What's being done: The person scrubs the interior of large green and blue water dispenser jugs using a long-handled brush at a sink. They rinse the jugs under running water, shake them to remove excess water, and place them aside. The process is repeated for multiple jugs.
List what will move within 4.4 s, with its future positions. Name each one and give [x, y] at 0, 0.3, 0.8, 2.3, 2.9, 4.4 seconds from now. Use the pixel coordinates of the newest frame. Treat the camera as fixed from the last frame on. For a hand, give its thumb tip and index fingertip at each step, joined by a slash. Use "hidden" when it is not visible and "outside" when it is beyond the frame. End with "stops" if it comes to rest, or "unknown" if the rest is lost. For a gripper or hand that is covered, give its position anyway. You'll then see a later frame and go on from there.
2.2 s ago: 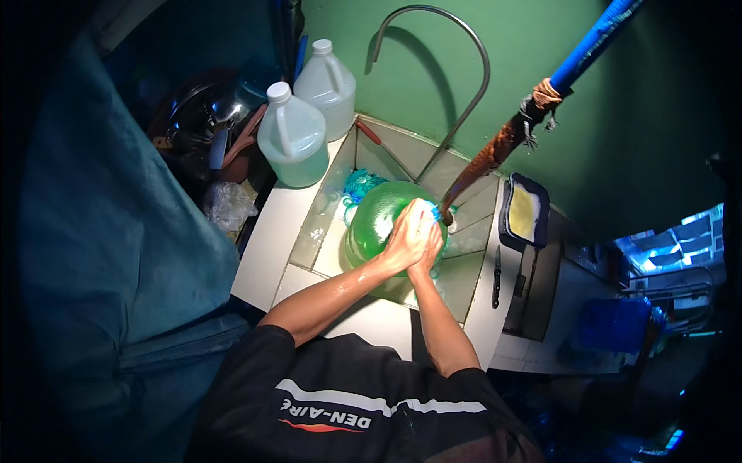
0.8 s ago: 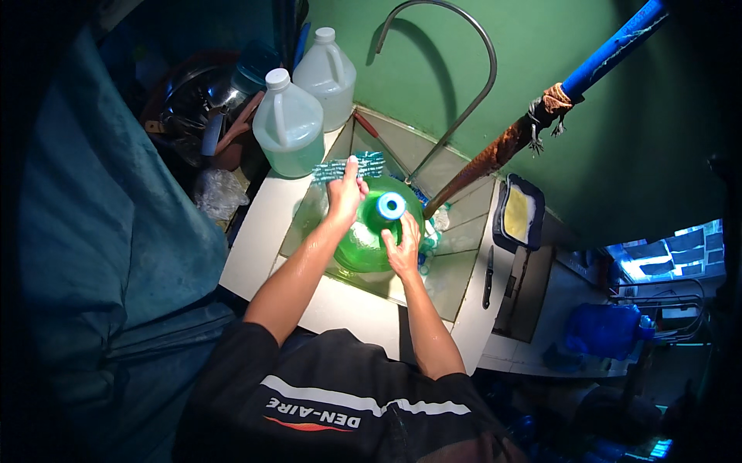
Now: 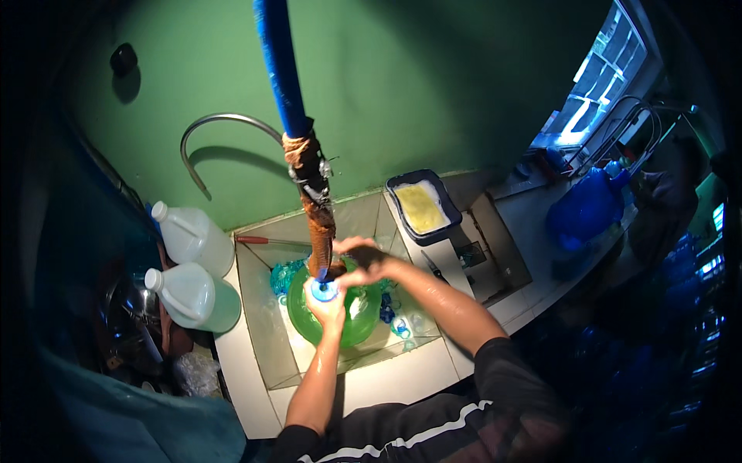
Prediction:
large green water jug: [336, 315] [344, 313] [332, 320] [295, 308] [308, 318] [313, 322]
blue jug cap: [325, 289] [327, 300] hidden [331, 307] [329, 297] [296, 286]
yellow sponge: [420, 208] [411, 202] [338, 299] hidden [366, 304] [344, 325]
left hand: [341, 286]/[324, 272] [345, 306]/[323, 287] [368, 304]/[350, 283] [345, 302]/[321, 286] [343, 296]/[324, 288] [313, 284]/[278, 272]
right hand: [343, 269]/[341, 248] [414, 213]/[412, 193] [353, 312]/[343, 290] [363, 290]/[361, 297] [357, 299]/[356, 285] [333, 353]/[327, 334]

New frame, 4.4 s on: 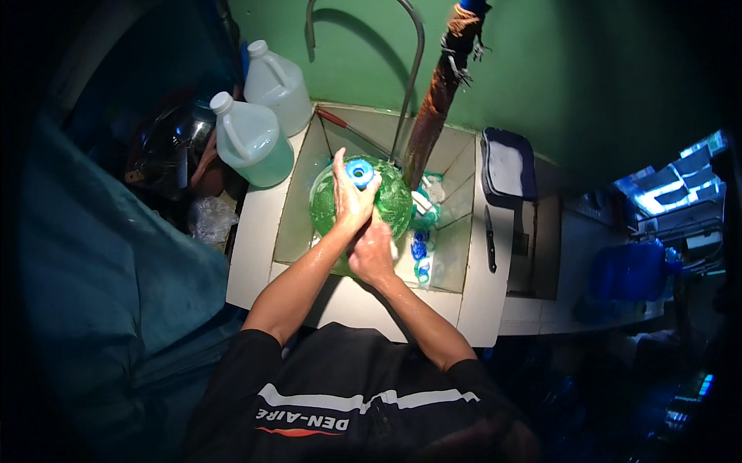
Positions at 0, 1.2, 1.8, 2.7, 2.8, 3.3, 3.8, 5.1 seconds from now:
large green water jug: [357, 214] [385, 198] [390, 201] [396, 197] [395, 196] [394, 200] [393, 194] [393, 202]
blue jug cap: [359, 172] [415, 183] [394, 183] hidden hidden hidden hidden hidden
yellow sponge: [380, 235] [412, 225] [483, 163] [504, 165] stops
blue hose with cloth-wrapped nozzle: [445, 79] [445, 79] [445, 79] [432, 93] [438, 95] [433, 88] [430, 92] [422, 98]
left hand: [377, 179]/[349, 150] [422, 191]/[407, 175] [402, 201]/[384, 171] [388, 198]/[373, 182] [388, 202]/[375, 185] [368, 137]/[391, 146] [344, 184]/[345, 171] [388, 176]/[388, 163]
right hand: [355, 257]/[360, 235] [439, 206]/[432, 198] [491, 179]/[492, 167] [362, 154]/[371, 150] [361, 152]/[369, 148] [363, 137]/[372, 133] [347, 162]/[356, 162] [384, 191]/[390, 172]

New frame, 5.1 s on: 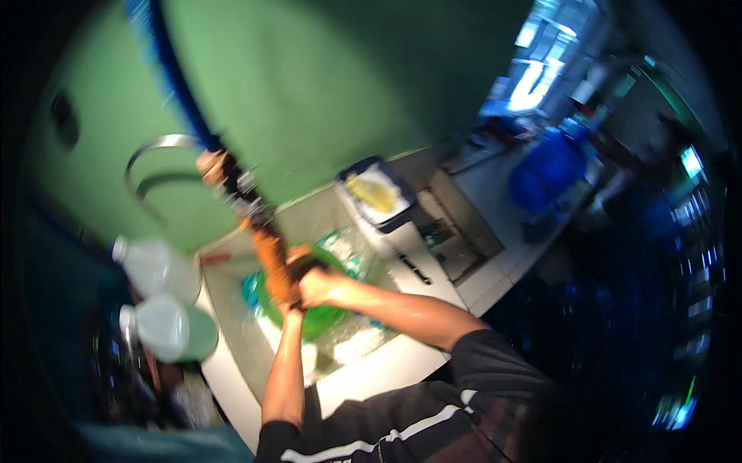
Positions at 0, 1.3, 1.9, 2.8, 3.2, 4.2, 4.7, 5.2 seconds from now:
large green water jug: [308, 295] [313, 305] [316, 298] [327, 308] [321, 306] [317, 313] stops
left hand: [290, 276]/[282, 264] [294, 256]/[291, 246] [296, 266]/[281, 243] [278, 263]/[271, 255] [276, 262]/[269, 256] [294, 261]/[284, 258] stops
right hand: [293, 297]/[286, 277] [274, 297]/[267, 277] [268, 277]/[261, 258] [281, 257]/[268, 258] [274, 264]/[271, 268] [282, 275]/[288, 268] [281, 267]/[287, 262] [281, 274]/[288, 262]

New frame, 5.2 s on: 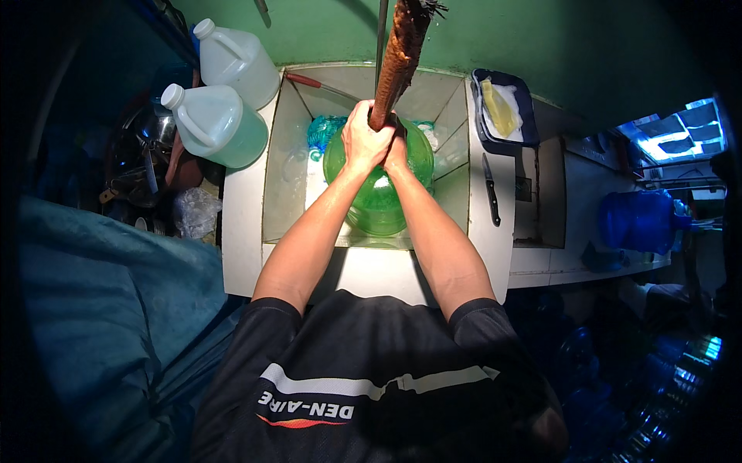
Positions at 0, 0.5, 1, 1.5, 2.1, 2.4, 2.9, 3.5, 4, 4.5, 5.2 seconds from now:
large green water jug: [378, 183] [377, 184] [382, 181] [401, 179] [384, 141] [293, 125] [237, 83] [218, 91] [208, 93] [316, 157] [395, 175]
blue hose with cloth-wrapped nozzle: [403, 49] [403, 49] [410, 31] [413, 17] [413, 17] [413, 17] [413, 17] [413, 17] [413, 17] [413, 17] [400, 31]
left hand: [392, 118]/[379, 108] [391, 118]/[378, 108] [383, 123]/[383, 112] [320, 160]/[320, 150] [273, 194]/[268, 135] [193, 266]/[154, 106] unknown
right hand: [366, 124]/[378, 118] [365, 124]/[376, 118] [374, 139]/[379, 127] [525, 199]/[535, 175] [564, 179]/[541, 160] [440, 178]/[418, 171] [384, 162]/[357, 158] [378, 166]/[354, 163] [363, 164]/[340, 161] [435, 186]/[425, 174] [359, 142]/[372, 133]

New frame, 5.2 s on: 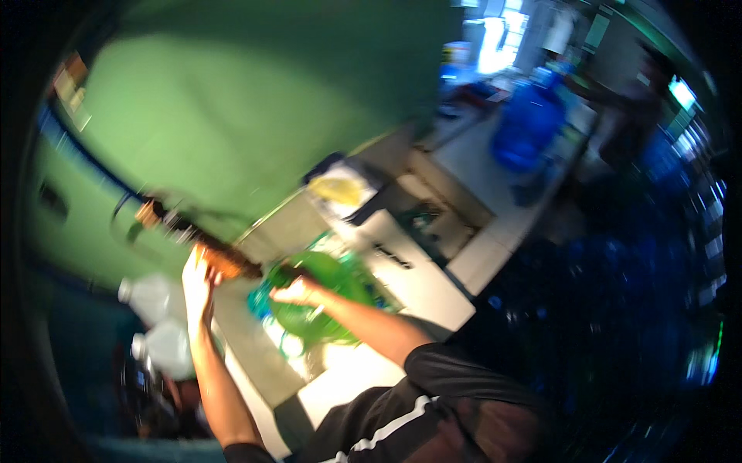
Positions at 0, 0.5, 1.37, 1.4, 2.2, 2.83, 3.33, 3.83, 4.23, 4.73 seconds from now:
large green water jug: [319, 299] [309, 302] [312, 300] [313, 299] [312, 305] [313, 305] [312, 304] [318, 313] [311, 299] [291, 275]
blue hose with cloth-wrapped nozzle: [203, 243] [204, 243] [216, 235] [216, 235] [215, 237] [215, 242] [213, 247] [204, 238] [192, 248] [192, 248]
left hand: [201, 256]/[207, 248] [234, 261]/[241, 252] [274, 251]/[271, 255] [274, 250]/[272, 256] [278, 254]/[271, 257] [274, 256]/[268, 258] [278, 260]/[269, 257] [265, 253]/[259, 246] [250, 325]/[243, 321] [228, 357]/[221, 338]
right hand: [275, 297]/[281, 283] [266, 286]/[272, 270] [277, 262]/[281, 262] [279, 259]/[282, 263] [280, 254]/[275, 265] [277, 268]/[276, 263] [277, 270]/[277, 265] [292, 294]/[284, 277] [391, 241]/[376, 220] [417, 167]/[421, 153]

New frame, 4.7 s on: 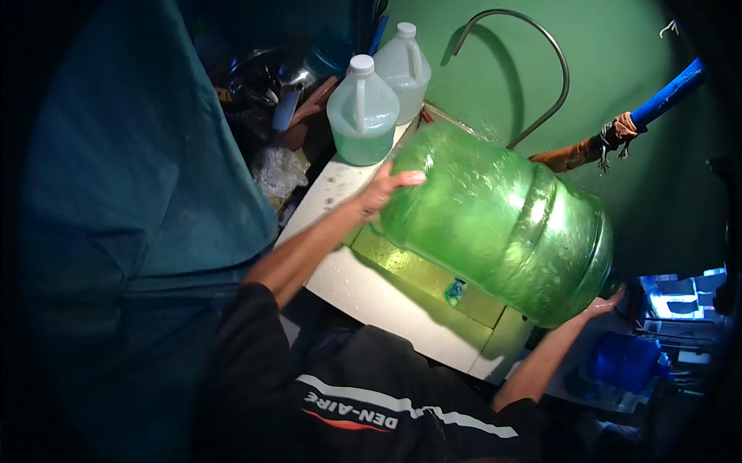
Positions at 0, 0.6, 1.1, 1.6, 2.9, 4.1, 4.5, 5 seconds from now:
large green water jug: [496, 222] [357, 173] [383, 205] [355, 185] [385, 195] [379, 198] [359, 194] [429, 175]
blue jug cap: hidden hidden hidden hidden [455, 229] [443, 238] [445, 236] [448, 234]
left hand: [405, 189]/[403, 166] [333, 265]/[359, 151] [310, 273]/[302, 144] [272, 256]/[284, 143] [326, 277]/[304, 140] [318, 285]/[303, 157] [354, 283]/[418, 195] [348, 234]/[391, 89]
right hand: [597, 295]/[605, 292] [406, 224]/[396, 225] [399, 263]/[402, 269] [436, 293]/[444, 290] [447, 229]/[453, 223] [446, 230]/[435, 238] [394, 223]/[377, 220] [462, 231]/[449, 222]

